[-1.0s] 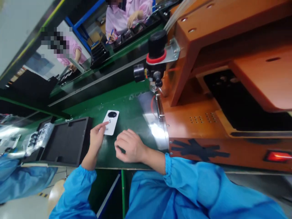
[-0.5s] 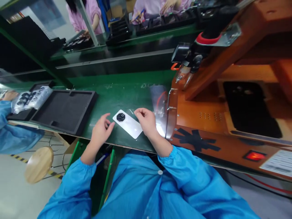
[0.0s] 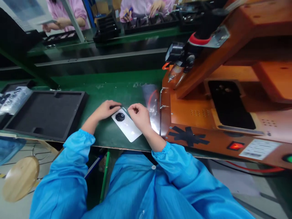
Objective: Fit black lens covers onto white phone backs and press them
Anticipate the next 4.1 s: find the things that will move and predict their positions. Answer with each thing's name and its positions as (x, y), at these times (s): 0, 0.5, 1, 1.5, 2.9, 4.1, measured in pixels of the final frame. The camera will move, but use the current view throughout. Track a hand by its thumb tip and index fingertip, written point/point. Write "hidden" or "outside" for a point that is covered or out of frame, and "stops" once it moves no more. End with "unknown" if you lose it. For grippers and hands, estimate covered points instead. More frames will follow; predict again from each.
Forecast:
thin white pick: (125, 110) hidden hidden hidden hidden (120, 117)
left hand: (121, 110)/(122, 105) (117, 112)/(120, 106) (117, 114)/(121, 105) (117, 114)/(121, 103) (117, 115)/(121, 102) (117, 112)/(120, 102)
right hand: (129, 111)/(127, 112) (124, 114)/(123, 117) stops

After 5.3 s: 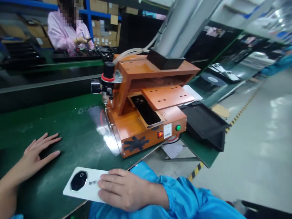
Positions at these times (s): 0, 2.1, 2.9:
white phone back with black lens cover: (90, 184) hidden (148, 114)
left hand: (56, 152)/(61, 139) (54, 150)/(56, 139) (133, 140)/(110, 122)

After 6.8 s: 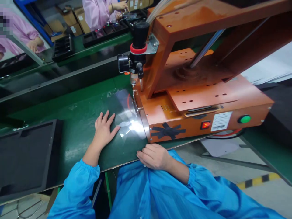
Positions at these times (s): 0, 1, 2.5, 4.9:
left hand: (117, 125)/(113, 114) (103, 110)/(105, 104) (103, 113)/(102, 107) (89, 106)/(83, 115)
right hand: (139, 154)/(138, 153) (139, 153)/(137, 150) (138, 152)/(137, 150) (133, 150)/(137, 148)

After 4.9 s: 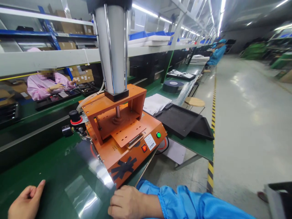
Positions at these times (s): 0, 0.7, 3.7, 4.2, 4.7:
right hand: (109, 218)/(112, 211) (142, 142)/(144, 146) (152, 108)/(151, 106) unknown

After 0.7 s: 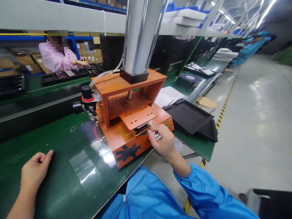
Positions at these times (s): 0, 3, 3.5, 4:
right hand: (149, 130)/(151, 134) (161, 100)/(161, 97) unknown

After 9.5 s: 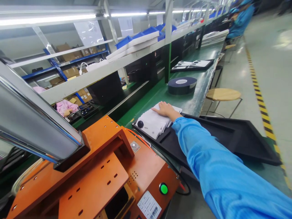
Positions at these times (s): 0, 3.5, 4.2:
right hand: (151, 110)/(158, 105) (179, 158)/(180, 154) unknown

